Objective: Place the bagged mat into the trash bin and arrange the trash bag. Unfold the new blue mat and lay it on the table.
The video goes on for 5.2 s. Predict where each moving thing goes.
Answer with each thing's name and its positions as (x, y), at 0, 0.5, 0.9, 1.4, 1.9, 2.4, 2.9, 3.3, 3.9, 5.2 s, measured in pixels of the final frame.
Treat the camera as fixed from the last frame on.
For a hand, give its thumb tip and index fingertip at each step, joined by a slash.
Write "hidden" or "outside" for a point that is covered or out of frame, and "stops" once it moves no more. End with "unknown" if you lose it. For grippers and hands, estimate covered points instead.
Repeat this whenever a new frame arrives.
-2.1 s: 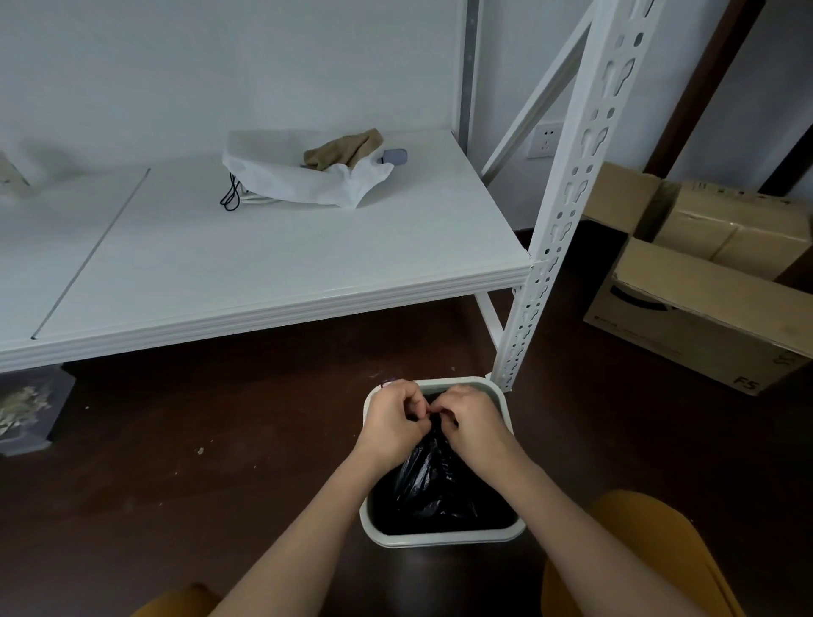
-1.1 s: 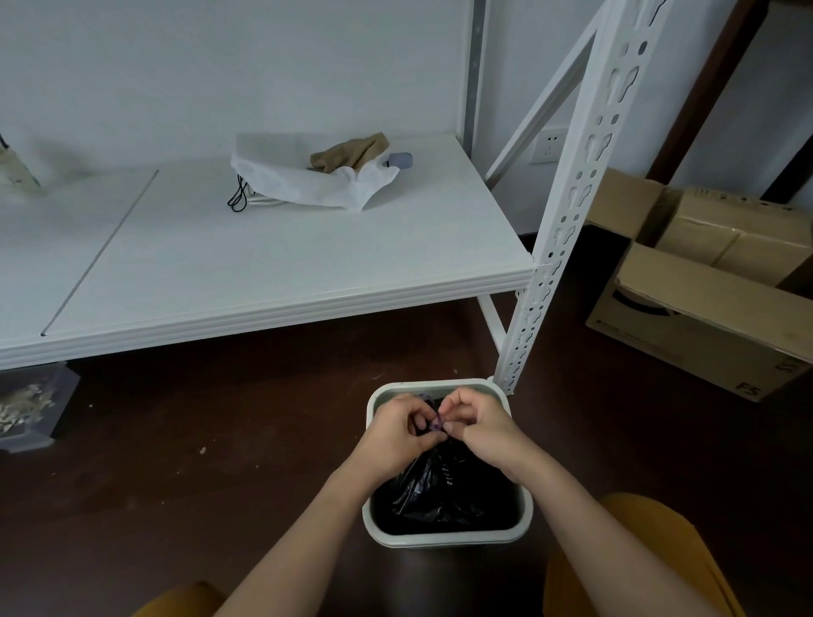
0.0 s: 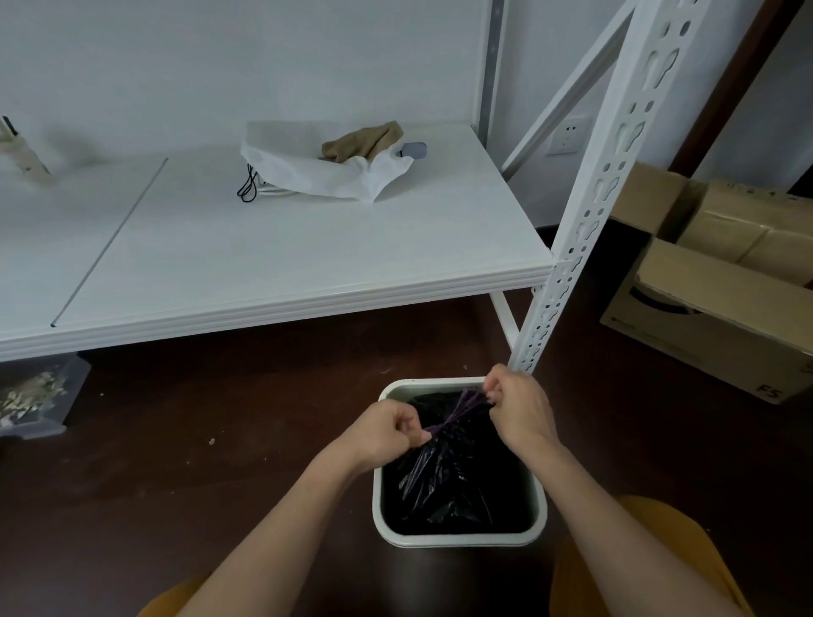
black trash bag with purple drawstring: (453, 472) (448, 432) (448, 432) (448, 432) hidden hidden hidden hidden hidden hidden
left hand: (427, 433)/(415, 442) (375, 326)/(378, 331) outside unknown
right hand: (505, 406)/(484, 394) (507, 319)/(473, 312) outside unknown

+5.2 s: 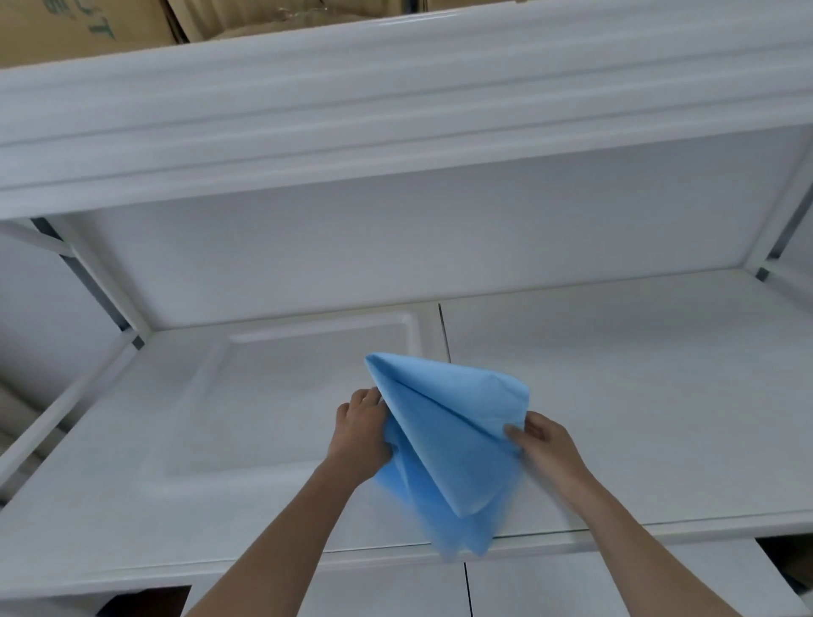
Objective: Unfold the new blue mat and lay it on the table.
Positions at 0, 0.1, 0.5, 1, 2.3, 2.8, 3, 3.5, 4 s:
blue and white mat: (450, 445) (453, 443) (467, 429) (461, 419) (574, 407) (554, 386) stops
left hand: (382, 437)/(397, 399) (385, 441)/(403, 401) (392, 423)/(417, 402) (392, 396)/(405, 409) (521, 434)/(528, 423) (487, 438)/(474, 420) (472, 430)/(485, 437) (489, 441)/(487, 442) (484, 428)/(486, 448)
right hand: (505, 427)/(500, 426) (505, 425)/(504, 441) (531, 413)/(533, 443) (537, 419)/(533, 414) (691, 459)/(678, 455) (584, 459)/(582, 429) (565, 477)/(573, 428) (544, 482)/(539, 442) (560, 468)/(552, 467)

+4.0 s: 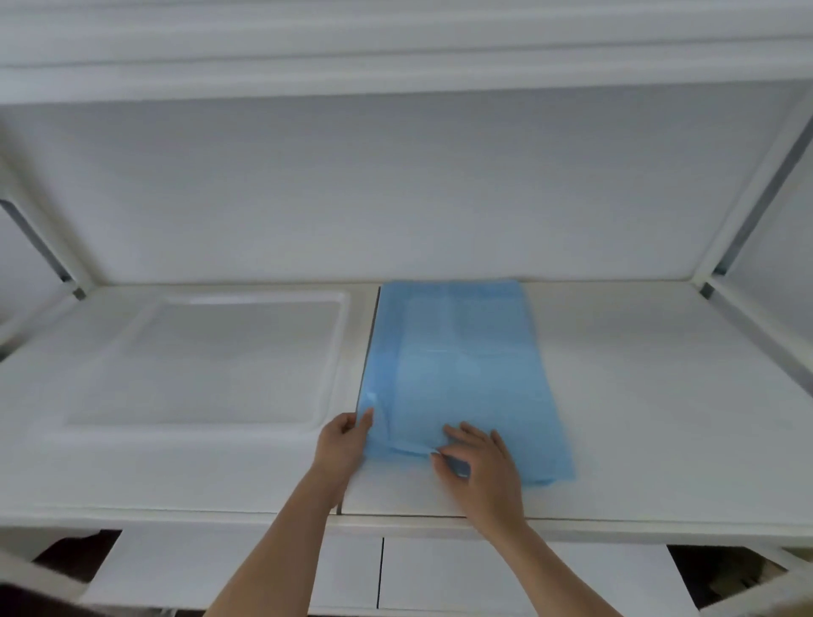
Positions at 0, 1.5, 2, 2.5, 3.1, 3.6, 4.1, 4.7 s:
blue and white mat: (460, 374) (495, 379) (523, 382) (540, 385) (549, 388) (518, 401) (510, 410) (502, 429)
left hand: (372, 410)/(374, 429) (486, 430)/(450, 388) (480, 430)/(451, 391) (481, 432)/(452, 393) (513, 446)/(468, 415) (488, 439)/(459, 391) (514, 452)/(471, 410) (448, 441)/(423, 409)
right hand: (433, 455)/(433, 455) (605, 418)/(613, 434) (680, 451)/(691, 451) (735, 456)/(750, 458) (596, 432)/(620, 414) (579, 445)/(592, 417) (563, 460)/(575, 421) (570, 459)/(549, 410)

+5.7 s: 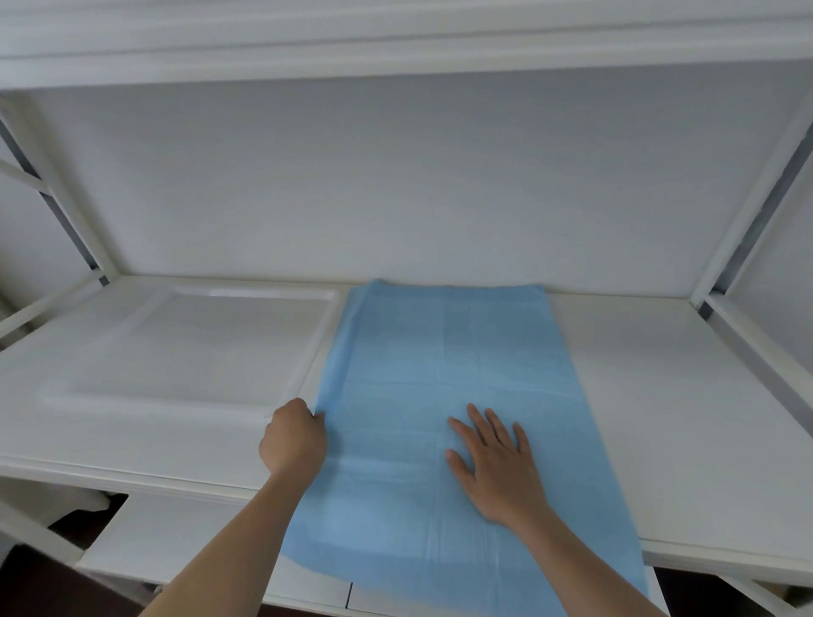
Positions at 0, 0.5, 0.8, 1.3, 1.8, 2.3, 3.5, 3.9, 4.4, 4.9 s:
blue and white mat: (452, 420) (453, 422) (453, 421) (474, 418) (498, 420) (477, 422) (452, 422) (446, 422) (458, 424) (481, 431)
left hand: (310, 411)/(306, 425) (315, 416)/(301, 427) (318, 412)/(321, 409) (414, 411)/(401, 405) (469, 412)/(464, 420) (350, 407)/(345, 404) (397, 471)/(410, 409) (411, 482)/(423, 396) (419, 489)/(441, 397) (497, 479)/(500, 397)
right hand: (453, 451)/(452, 415) (456, 450)/(453, 414) (455, 451)/(454, 414) (448, 446)/(447, 425) (451, 429)/(450, 430) (463, 428)/(454, 426) (482, 408)/(489, 437) (490, 435)/(506, 458) (617, 464)/(599, 450) (732, 470)/(715, 454)

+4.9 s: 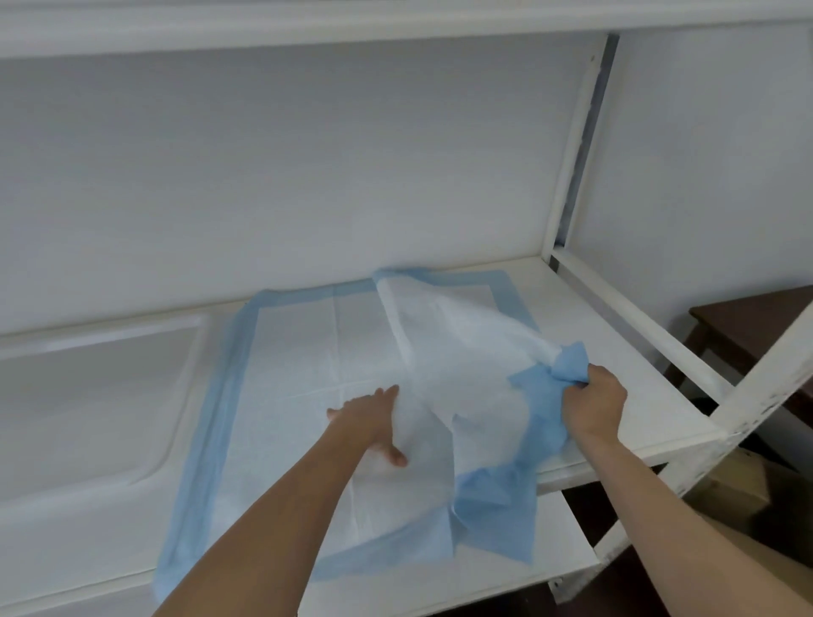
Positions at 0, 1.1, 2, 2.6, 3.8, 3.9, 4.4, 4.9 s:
blue and white mat: (381, 422) (380, 413) (412, 418) (425, 418) (434, 441) (441, 452) (441, 518) outside
left hand: (404, 464)/(395, 383) (399, 463)/(401, 391) (411, 469)/(393, 407) (443, 477)/(421, 403) (418, 498)/(379, 440) (421, 510)/(379, 451) (409, 578)/(380, 500) (396, 531)/(389, 479)
right hand: (585, 393)/(571, 384) (482, 367)/(497, 366) (501, 396)/(515, 370) (459, 414)/(476, 396) (487, 435)/(479, 439) (495, 442)/(486, 445) (490, 481)/(488, 496) (439, 515)/(455, 542)

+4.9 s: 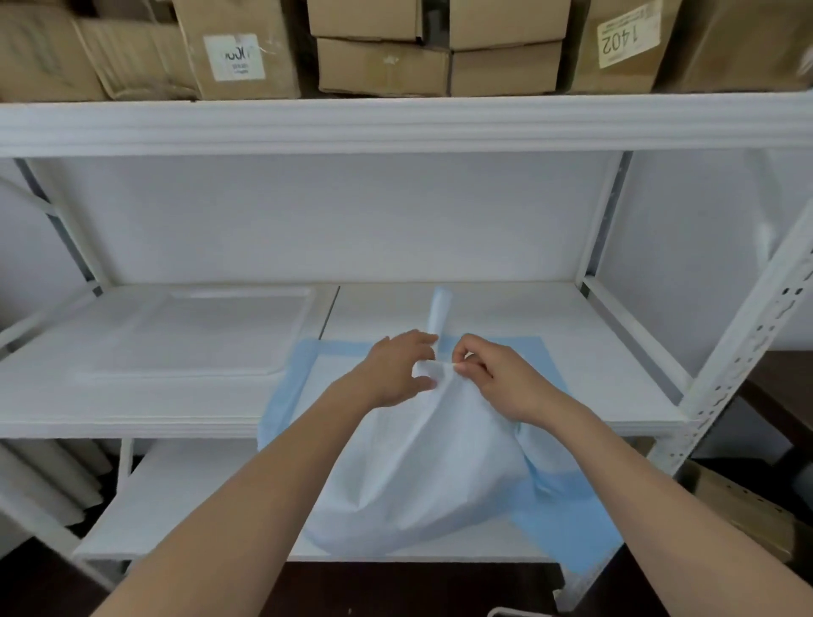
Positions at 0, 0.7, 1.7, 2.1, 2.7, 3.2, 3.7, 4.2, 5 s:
blue and white mat: (434, 445) (424, 467) (434, 471) (447, 456) (455, 425) (492, 421) (471, 460) (468, 476) (438, 398)
left hand: (433, 377)/(433, 360) (426, 325)/(406, 334) (347, 351)/(317, 362) (361, 369)/(337, 368) (360, 384)/(330, 369) (339, 393)/(328, 400) (430, 352)/(417, 366) (363, 373)/(346, 388) (279, 339)/(264, 327)
right hand: (457, 360)/(462, 369) (533, 361)/(540, 381) (521, 303)/(519, 299) (545, 282)/(541, 266) (625, 241)/(624, 222) (644, 274)/(641, 244) (434, 390)/(438, 354) (482, 361)/(489, 369) (570, 315)/(613, 286)

